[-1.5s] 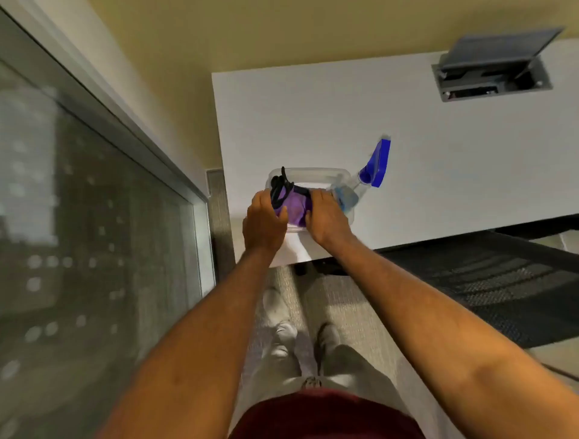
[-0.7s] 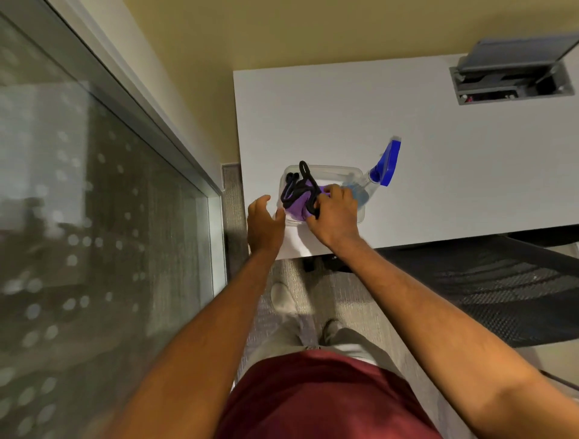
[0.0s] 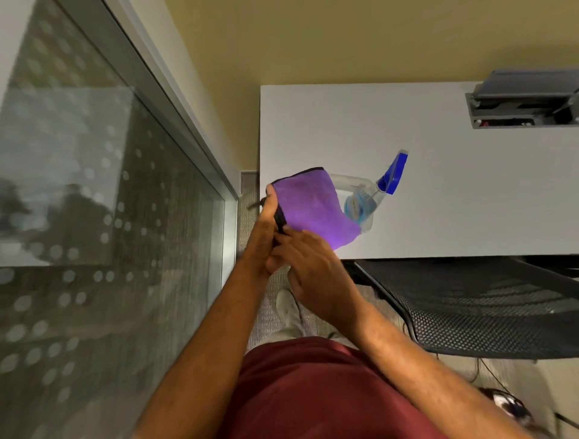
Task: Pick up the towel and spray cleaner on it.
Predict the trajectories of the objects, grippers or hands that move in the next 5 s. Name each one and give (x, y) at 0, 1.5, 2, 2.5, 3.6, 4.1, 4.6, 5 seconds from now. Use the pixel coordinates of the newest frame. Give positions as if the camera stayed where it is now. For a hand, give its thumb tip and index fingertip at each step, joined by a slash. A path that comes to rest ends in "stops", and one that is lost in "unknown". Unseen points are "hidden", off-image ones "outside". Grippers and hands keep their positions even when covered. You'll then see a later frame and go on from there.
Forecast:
purple towel with black trim: (311, 206) (290, 234) (281, 233) (269, 211) (255, 193) (249, 192) (238, 181) (237, 178)
clear spray bottle with blue trigger head: (375, 193) (375, 193) (373, 196) (395, 182) (338, 266) (347, 252) (352, 247) (342, 259)
left hand: (282, 188)/(307, 199) (262, 209)/(283, 216) (251, 204)/(275, 211) (239, 184)/(265, 187) (220, 168)/(247, 166) (202, 166)/(235, 163) (189, 158)/(222, 154) (194, 154)/(226, 153)
right hand: (296, 267)/(274, 255) (378, 208)/(396, 198) (370, 185)/(385, 165) (403, 127)/(392, 139) (304, 187)/(309, 220) (332, 158)/(323, 197) (331, 163)/(325, 199) (293, 193)/(308, 230)

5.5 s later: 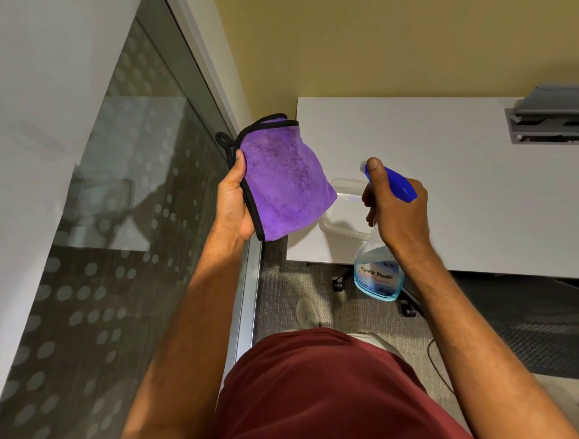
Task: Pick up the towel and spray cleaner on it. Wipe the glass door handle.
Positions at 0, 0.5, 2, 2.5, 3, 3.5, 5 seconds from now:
purple towel with black trim: (282, 179) (292, 201) (304, 250) (338, 311) outside outside outside
clear spray bottle with blue trigger head: (380, 244) (401, 189) (396, 201) (384, 190) (384, 190) (384, 190) hidden
left hand: (244, 154)/(272, 152) (261, 174)/(286, 178) (267, 225)/(296, 224) (297, 295)/(316, 284) outside outside outside
right hand: (375, 163)/(363, 199) (417, 142)/(423, 149) (401, 194)/(445, 178) (395, 253)/(396, 232) (348, 406)/(336, 388) outside outside

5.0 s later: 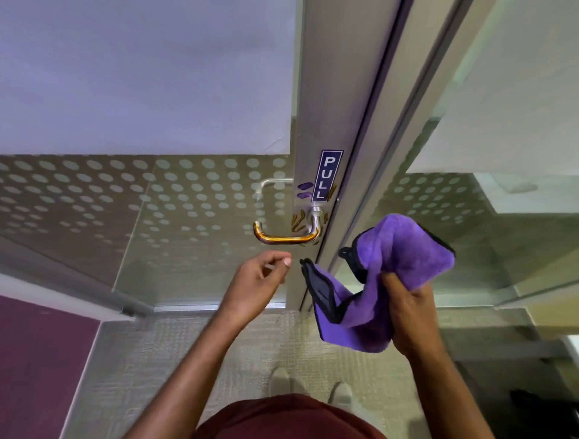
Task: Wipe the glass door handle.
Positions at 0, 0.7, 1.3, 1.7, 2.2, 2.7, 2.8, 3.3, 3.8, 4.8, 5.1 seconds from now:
purple towel with black trim: (380, 276) (334, 159) (318, 194) (309, 194) (311, 183) (319, 176) (311, 185) (326, 158) (327, 172) (320, 213) (336, 161)
left hand: (287, 259)/(294, 257) (268, 150)/(257, 108) (270, 153)/(259, 110) stops
right hand: (379, 270)/(376, 275) (342, 183)/(328, 149) (332, 196)/(315, 170) (311, 200)/(292, 179) (313, 190)/(298, 166) (324, 186)/(311, 164) (314, 193)/(298, 171) (337, 172)/(319, 144) (344, 184)/(328, 156) (336, 216)/(333, 200) (355, 167)/(351, 144)

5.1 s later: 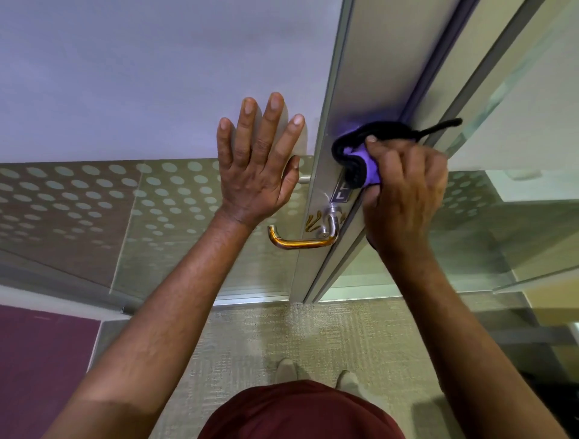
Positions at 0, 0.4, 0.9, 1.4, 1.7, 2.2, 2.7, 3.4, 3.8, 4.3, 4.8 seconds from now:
purple towel with black trim: (364, 161) (342, 216) (345, 209) (341, 219) (354, 173) (341, 227) (322, 243) (314, 243) (308, 247) (305, 249) (274, 245)
right hand: (386, 168)/(382, 143) (360, 220)/(352, 204) (363, 215)/(352, 198) (355, 224)/(345, 202) (365, 174)/(369, 146) (359, 237)/(336, 205) (322, 256)/(324, 224) (306, 256)/(316, 226) (301, 259)/(311, 222) (293, 261)/(308, 224) (262, 258)/(283, 222)

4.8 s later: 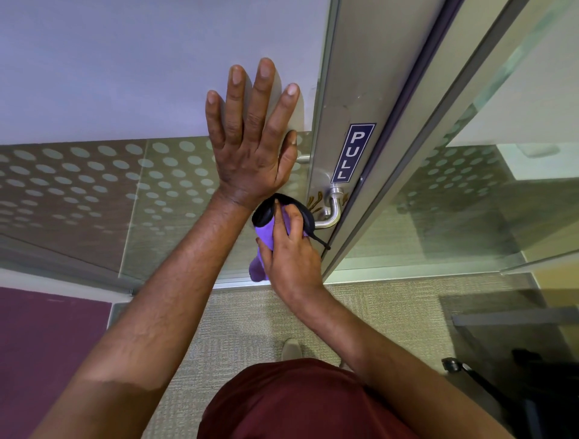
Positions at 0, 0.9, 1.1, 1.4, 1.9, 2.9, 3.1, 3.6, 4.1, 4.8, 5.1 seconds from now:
purple towel with black trim: (273, 228) (269, 228) (272, 222) (269, 241) (316, 231) (271, 229) (264, 246) (275, 222) (285, 236) (334, 254) (366, 240)
right hand: (261, 241)/(281, 204) (282, 252)/(286, 217) (282, 244)/(287, 221) (267, 231)/(285, 222) (321, 245)/(319, 213) (276, 238)/(286, 211) (278, 220)/(278, 212) (272, 232)/(275, 212) (302, 250)/(283, 209) (348, 242)/(339, 253) (396, 230)/(386, 220)

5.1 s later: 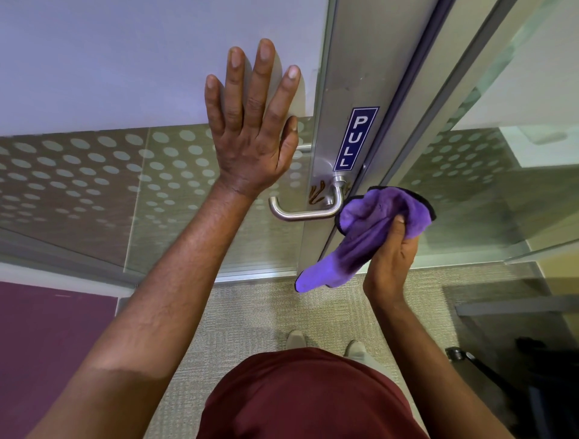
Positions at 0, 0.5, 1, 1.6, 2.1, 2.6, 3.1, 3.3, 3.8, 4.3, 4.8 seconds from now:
purple towel with black trim: (369, 228) (342, 207) (331, 236) (332, 231) (331, 251) (346, 268) (358, 198) (339, 205) (329, 224) (296, 244) (304, 241)
left hand: (277, 106)/(272, 62) (279, 109)/(273, 65) (278, 108)/(274, 66) (281, 109)/(277, 65) (279, 109)/(277, 64) (278, 108)/(277, 64) (287, 112)/(279, 62) (288, 115)/(281, 65) stops
right hand: (399, 217)/(389, 207) (353, 218)/(358, 175) (339, 236)/(346, 197) (341, 221)/(350, 195) (340, 241)/(338, 226) (365, 244)/(369, 236) (358, 208)/(369, 186) (349, 213)/(348, 187) (332, 231)/(333, 217) (315, 230)/(320, 215) (321, 231)/(317, 220)

